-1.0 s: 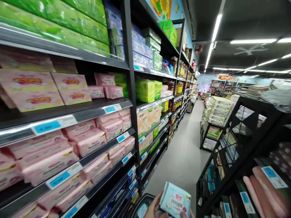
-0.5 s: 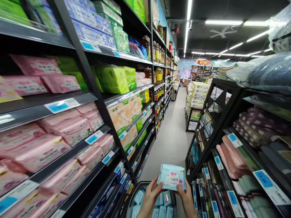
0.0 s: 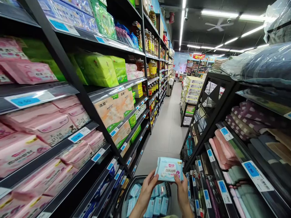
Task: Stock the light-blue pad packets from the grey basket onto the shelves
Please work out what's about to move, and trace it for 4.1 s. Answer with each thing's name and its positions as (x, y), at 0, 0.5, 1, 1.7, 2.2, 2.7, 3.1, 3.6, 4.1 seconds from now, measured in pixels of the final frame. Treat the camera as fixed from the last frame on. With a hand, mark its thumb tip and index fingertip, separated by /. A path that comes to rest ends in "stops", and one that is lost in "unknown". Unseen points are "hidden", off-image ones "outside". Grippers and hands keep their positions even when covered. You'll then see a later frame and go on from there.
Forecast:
light-blue pad packet: (169, 170) (172, 172) (165, 175) (174, 185) (172, 187) (169, 185) (158, 182) (164, 181) (162, 192)
left hand: (157, 173)/(160, 168) (164, 182)/(156, 164) unknown
right hand: (176, 173)/(174, 170) (178, 174)/(178, 167) (174, 183)/(179, 171) (187, 176)/(183, 172) (185, 178)/(183, 171) (186, 178)/(180, 172) (174, 184)/(172, 174) (175, 176)/(173, 175) (166, 186)/(170, 178)

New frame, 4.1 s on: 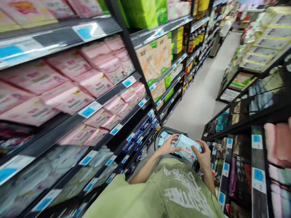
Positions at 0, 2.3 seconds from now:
left hand: (182, 150)/(181, 135) (141, 116)/(137, 114)
right hand: (193, 145)/(196, 141) (182, 141)/(183, 142)

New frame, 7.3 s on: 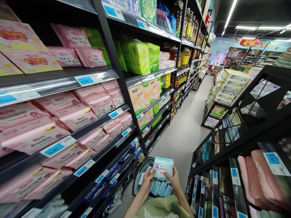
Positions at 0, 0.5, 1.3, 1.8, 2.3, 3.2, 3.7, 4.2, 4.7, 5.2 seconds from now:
light-blue pad packet: (163, 168) (164, 169) (165, 169) (165, 170) (164, 169) (163, 169) (164, 171) (163, 172) (164, 173) (160, 177)
left hand: (156, 169)/(155, 167) (155, 169)/(156, 168) (156, 169)/(158, 167) (156, 169)/(157, 168) (166, 179)/(160, 161) (154, 168)/(156, 165) (155, 170)/(156, 166) (154, 172)/(155, 167) (157, 175)/(156, 169) unknown
right hand: (165, 172)/(168, 163) (167, 169)/(166, 165) (173, 167)/(168, 165) (173, 167)/(169, 166) (176, 169)/(169, 166) (172, 165)/(171, 163) (174, 166)/(172, 164) (173, 167)/(171, 166) (174, 167)/(172, 168) (170, 169)/(168, 168)

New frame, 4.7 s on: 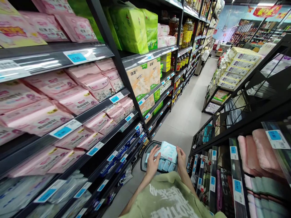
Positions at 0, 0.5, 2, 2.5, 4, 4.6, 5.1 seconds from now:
light-blue pad packet: (168, 152) (165, 155) (168, 151) (159, 164) hidden hidden hidden
right hand: (177, 147)/(175, 148) (174, 148)/(172, 147) (175, 145)/(174, 146) (158, 162)/(160, 155) (167, 155)/(168, 154) (165, 151)/(166, 151) (164, 154)/(165, 154)

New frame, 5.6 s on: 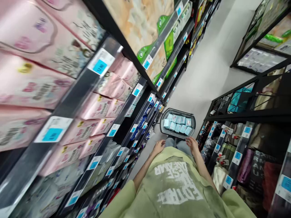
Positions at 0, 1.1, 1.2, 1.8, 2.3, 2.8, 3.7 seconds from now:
light-blue pad packet: (166, 123) (168, 121) (169, 122) (176, 138) (174, 161) (140, 186) (153, 168)
left hand: (166, 143)/(166, 142) (169, 124)/(166, 122) (170, 125)/(166, 123) (177, 142)/(174, 134) (171, 168)/(169, 155) (136, 207)/(137, 185) (145, 181)/(151, 168)

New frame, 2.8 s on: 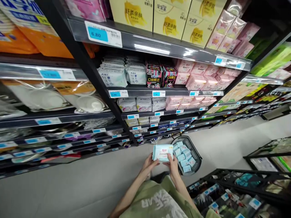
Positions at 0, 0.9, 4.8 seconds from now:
light-blue pad packet: (163, 153) (182, 148) (224, 155)
left hand: (158, 158)/(158, 151) (175, 150)/(174, 150) (189, 119)/(190, 116)
right hand: (168, 153)/(166, 152) (186, 152)/(182, 151) (219, 163)/(213, 164)

